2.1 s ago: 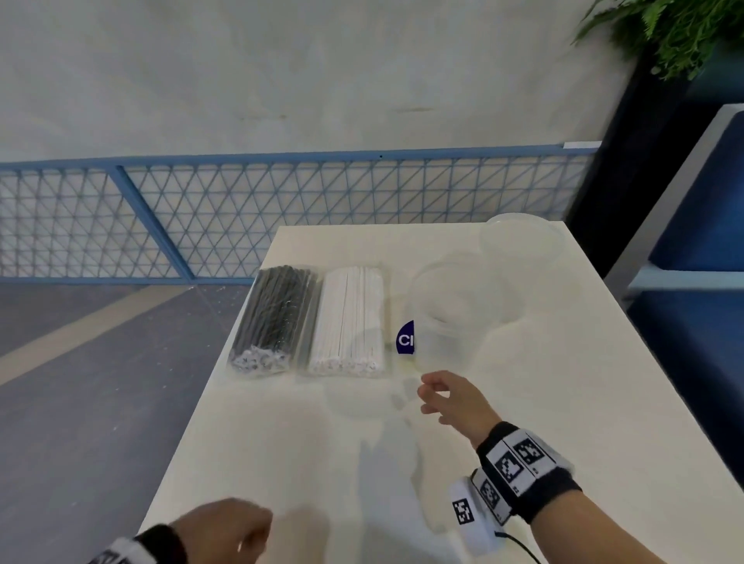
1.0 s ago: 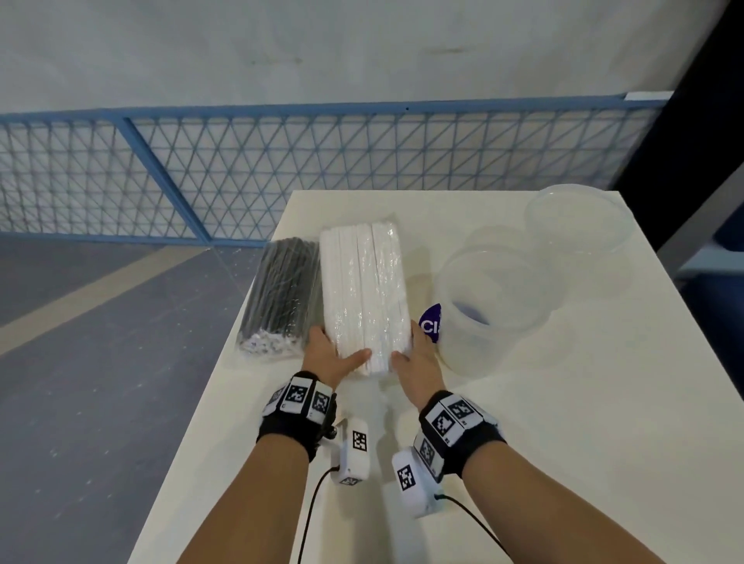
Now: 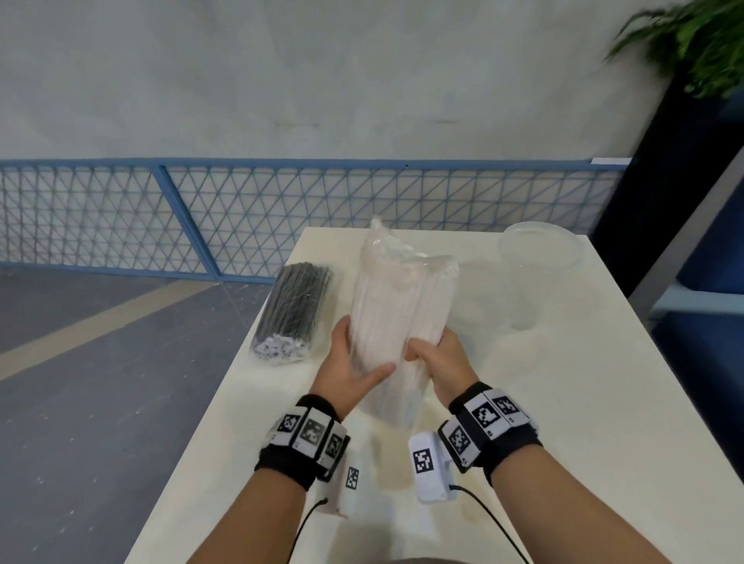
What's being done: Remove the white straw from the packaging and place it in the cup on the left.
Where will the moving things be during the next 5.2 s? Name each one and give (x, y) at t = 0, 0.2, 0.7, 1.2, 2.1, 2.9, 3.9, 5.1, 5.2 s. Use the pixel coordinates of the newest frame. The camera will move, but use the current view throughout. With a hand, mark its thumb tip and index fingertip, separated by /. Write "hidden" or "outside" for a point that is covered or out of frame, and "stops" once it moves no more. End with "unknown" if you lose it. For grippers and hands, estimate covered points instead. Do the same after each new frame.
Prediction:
clear plastic straw bag: (398, 326) (391, 363) (386, 381) (391, 399) (403, 382) (390, 356) (391, 363) (392, 344) (392, 343)
left hand: (393, 364)/(353, 313) (386, 363)/(368, 320) (389, 384)/(371, 337) (396, 397)/(383, 348) (397, 410)/(388, 356) (399, 387)/(376, 338) (403, 404)/(390, 358) (420, 375)/(390, 332) (418, 373)/(388, 331)
right hand: (403, 354)/(400, 332) (410, 386)/(395, 361) (423, 341)/(435, 293) (429, 343)/(416, 334) (479, 275)/(476, 277) (410, 315)/(395, 312) (379, 358)/(394, 342) (413, 238)/(418, 274) (421, 229)/(421, 256)

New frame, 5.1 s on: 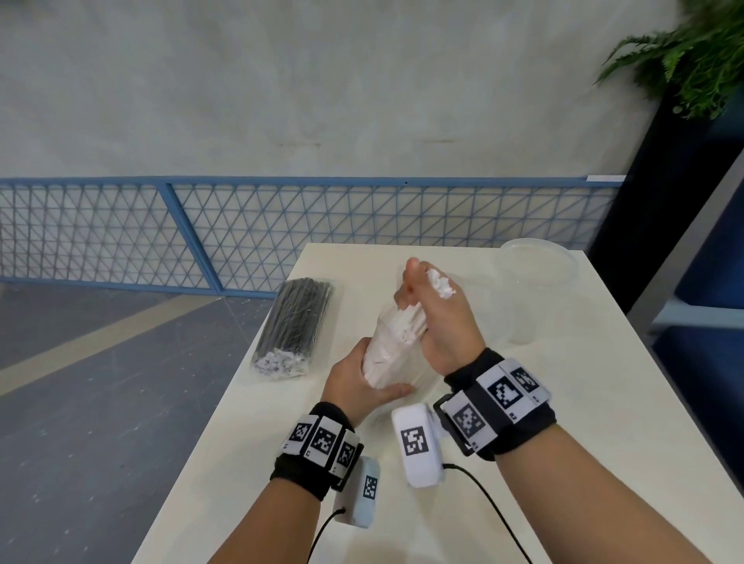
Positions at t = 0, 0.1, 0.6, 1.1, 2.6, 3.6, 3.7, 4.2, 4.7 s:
clear plastic straw bag: (391, 358) (390, 357) (386, 357) (384, 347) (379, 339) (365, 353) (366, 353) (365, 365) (372, 367)
bunch of white wrapped straws: (418, 308) (422, 303) (422, 304) (459, 256) hidden (505, 316) stops
left hand: (418, 390)/(388, 347) (416, 387)/(387, 346) (414, 385)/(388, 346) (404, 370)/(383, 344) (394, 352)/(364, 321) (385, 370)/(348, 322) (386, 369)/(348, 321) (383, 381)/(356, 332) (391, 379)/(348, 326)
right hand: (409, 256)/(414, 290) (416, 248)/(417, 272) (389, 289)/(398, 306) (385, 286)/(395, 279) (451, 252)/(465, 241) (388, 314)/(382, 288) (382, 320)/(387, 289) (389, 332)/(381, 307) (378, 348)/(391, 318)

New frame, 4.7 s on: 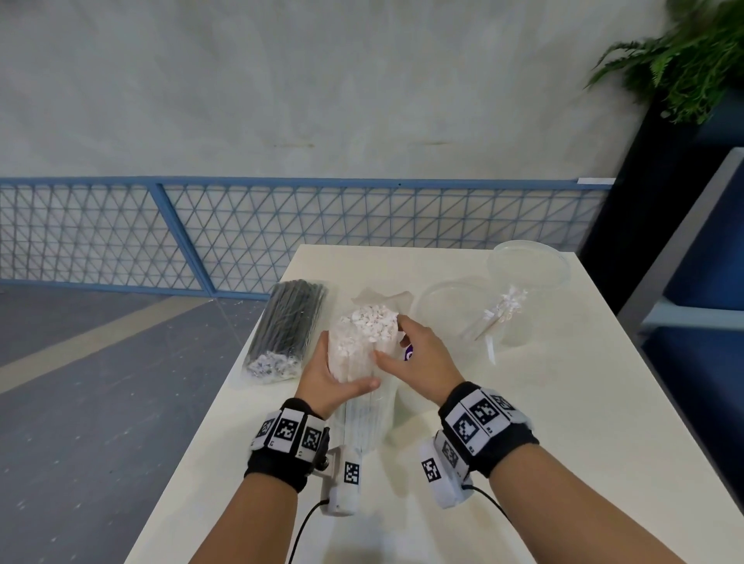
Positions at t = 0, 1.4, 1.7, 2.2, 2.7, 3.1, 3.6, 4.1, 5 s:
clear plastic straw bag: (365, 370) (375, 356) (368, 357) (377, 352) (385, 350) (386, 350) (382, 353) (375, 370) (377, 364)
bunch of white wrapped straws: (379, 331) (462, 287) (500, 282) (562, 256) (488, 306) (476, 303) (497, 303) (497, 303) hidden
bunch of white wrapped straws: hidden hidden hidden hidden hidden hidden hidden (394, 338) (440, 307)
left hand: (384, 382)/(341, 328) (390, 371)/(350, 327) (389, 361)/(342, 325) (388, 357)/(355, 323) (400, 359)/(362, 323) (395, 364)/(367, 325) (394, 365)/(366, 326) (391, 378)/(362, 333) (394, 375)/(368, 337)
right hand: (371, 351)/(384, 320) (437, 265)/(445, 262) (494, 244)/(503, 244) (542, 226)/(550, 227) (469, 292)/(489, 273) (469, 292)/(470, 278) (416, 290)/(421, 270) (378, 356)/(386, 324) (435, 266)/(430, 277)

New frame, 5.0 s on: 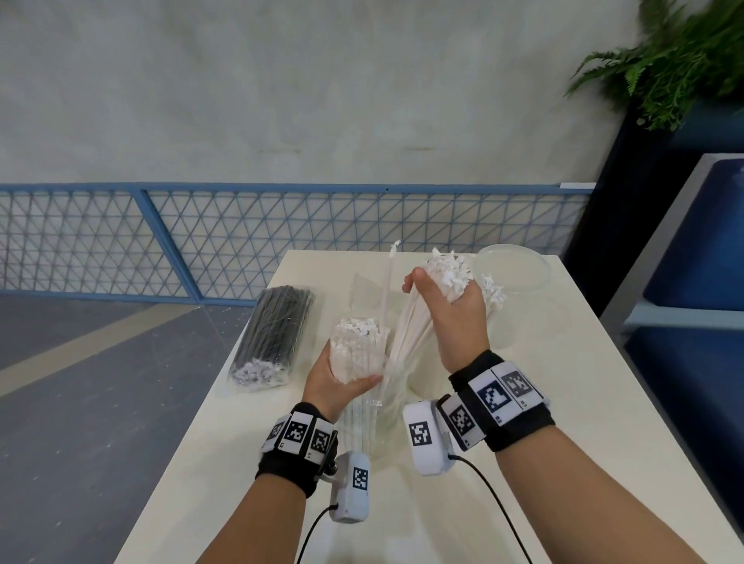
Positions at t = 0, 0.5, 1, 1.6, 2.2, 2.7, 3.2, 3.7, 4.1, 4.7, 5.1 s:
clear plastic straw bag: (363, 370) (365, 367) (366, 368) (365, 369) (360, 358) (371, 361) (374, 360) (374, 360) (372, 362) (360, 379) (367, 385)
bunch of white wrapped straws: (423, 312) (409, 319) (433, 294) (452, 296) (551, 271) (471, 296) (455, 303) (454, 286) (438, 303) stops
left hand: (380, 380)/(354, 342) (379, 377)/(355, 338) (380, 377)/(356, 341) (383, 377)/(354, 338) (373, 357)/(337, 330) (385, 367)/(353, 333) (382, 372)/(356, 338) (386, 369)/(355, 335) (380, 372)/(355, 336) (374, 392)/(356, 345) (378, 401)/(371, 359)
right hand: (417, 270)/(413, 282) (380, 307)/(394, 282) (421, 255)/(424, 259) (418, 292)/(429, 286) (524, 251)/(530, 252) (457, 275)/(490, 252) (444, 302)/(462, 285) (441, 276)/(460, 243) (435, 285)/(444, 270) (367, 360)/(371, 319) (362, 373)/(370, 339)

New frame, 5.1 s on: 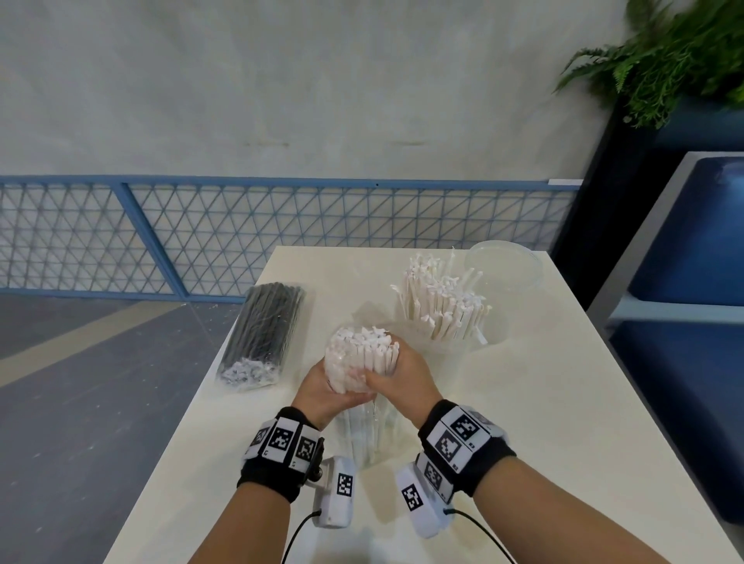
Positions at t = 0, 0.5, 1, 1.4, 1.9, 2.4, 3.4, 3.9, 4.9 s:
clear plastic straw bag: (360, 384) (360, 374) (367, 373) (359, 368) (356, 356) (361, 361) (364, 378) (367, 386) (384, 377)
bunch of white wrapped straws: (377, 358) (411, 334) (438, 316) (472, 299) (508, 260) (447, 295) (452, 299) (452, 299) hidden
bunch of white wrapped straws: hidden hidden hidden hidden hidden hidden (343, 366) (370, 368) (424, 337)
left hand: (371, 400)/(365, 358) (372, 385)/(366, 365) (374, 383)/(367, 364) (362, 370)/(354, 352) (357, 360)/(348, 345) (364, 368)/(361, 354) (365, 381)/(366, 365) (390, 411)/(382, 378) (412, 415)/(400, 382)
right hand: (356, 372)/(363, 337) (393, 290)/(419, 286) (436, 278)/(444, 270) (511, 249)/(516, 248) (522, 208)/(542, 200) (434, 272)/(462, 253) (396, 345)/(385, 341) (358, 398)/(362, 340) (391, 331)/(402, 321)

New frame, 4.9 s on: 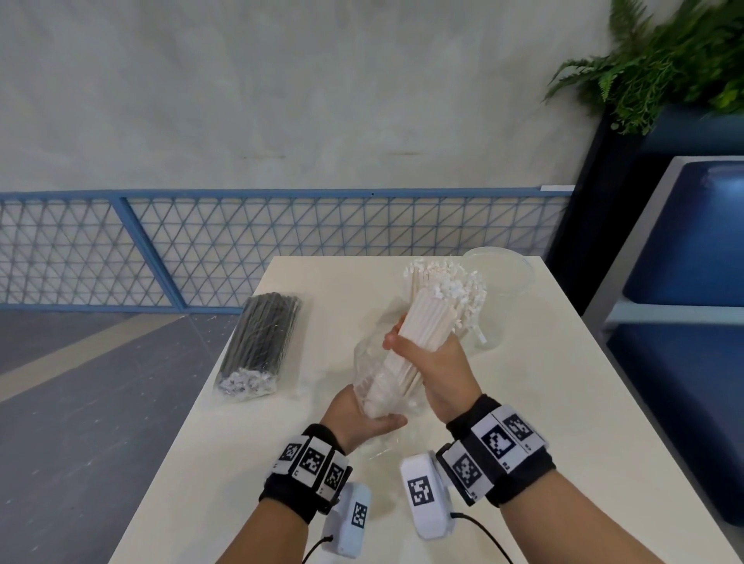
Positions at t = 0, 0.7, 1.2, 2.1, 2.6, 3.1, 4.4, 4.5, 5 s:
clear plastic straw bag: (379, 384) (343, 376) (348, 375) (345, 367) (405, 426) (490, 423) (532, 456) (525, 456) (519, 465)
bunch of white wrapped straws: (416, 343) (454, 279) (432, 293) hidden hidden hidden hidden hidden hidden
left hand: (407, 421)/(395, 388) (357, 391)/(344, 380) (360, 395)/(350, 381) (332, 369)/(359, 368) (371, 387)/(352, 397) (401, 379)/(399, 400) (537, 473)/(520, 413) (535, 515)/(506, 431) (523, 505)/(497, 438)
right hand: (384, 337)/(394, 328) (424, 262)/(433, 255) (407, 296)/(431, 279) (432, 400)/(430, 397) (463, 412)/(466, 406) (594, 410)/(578, 403) (542, 468)/(544, 421) (538, 467)/(543, 414) (551, 506)/(532, 437)

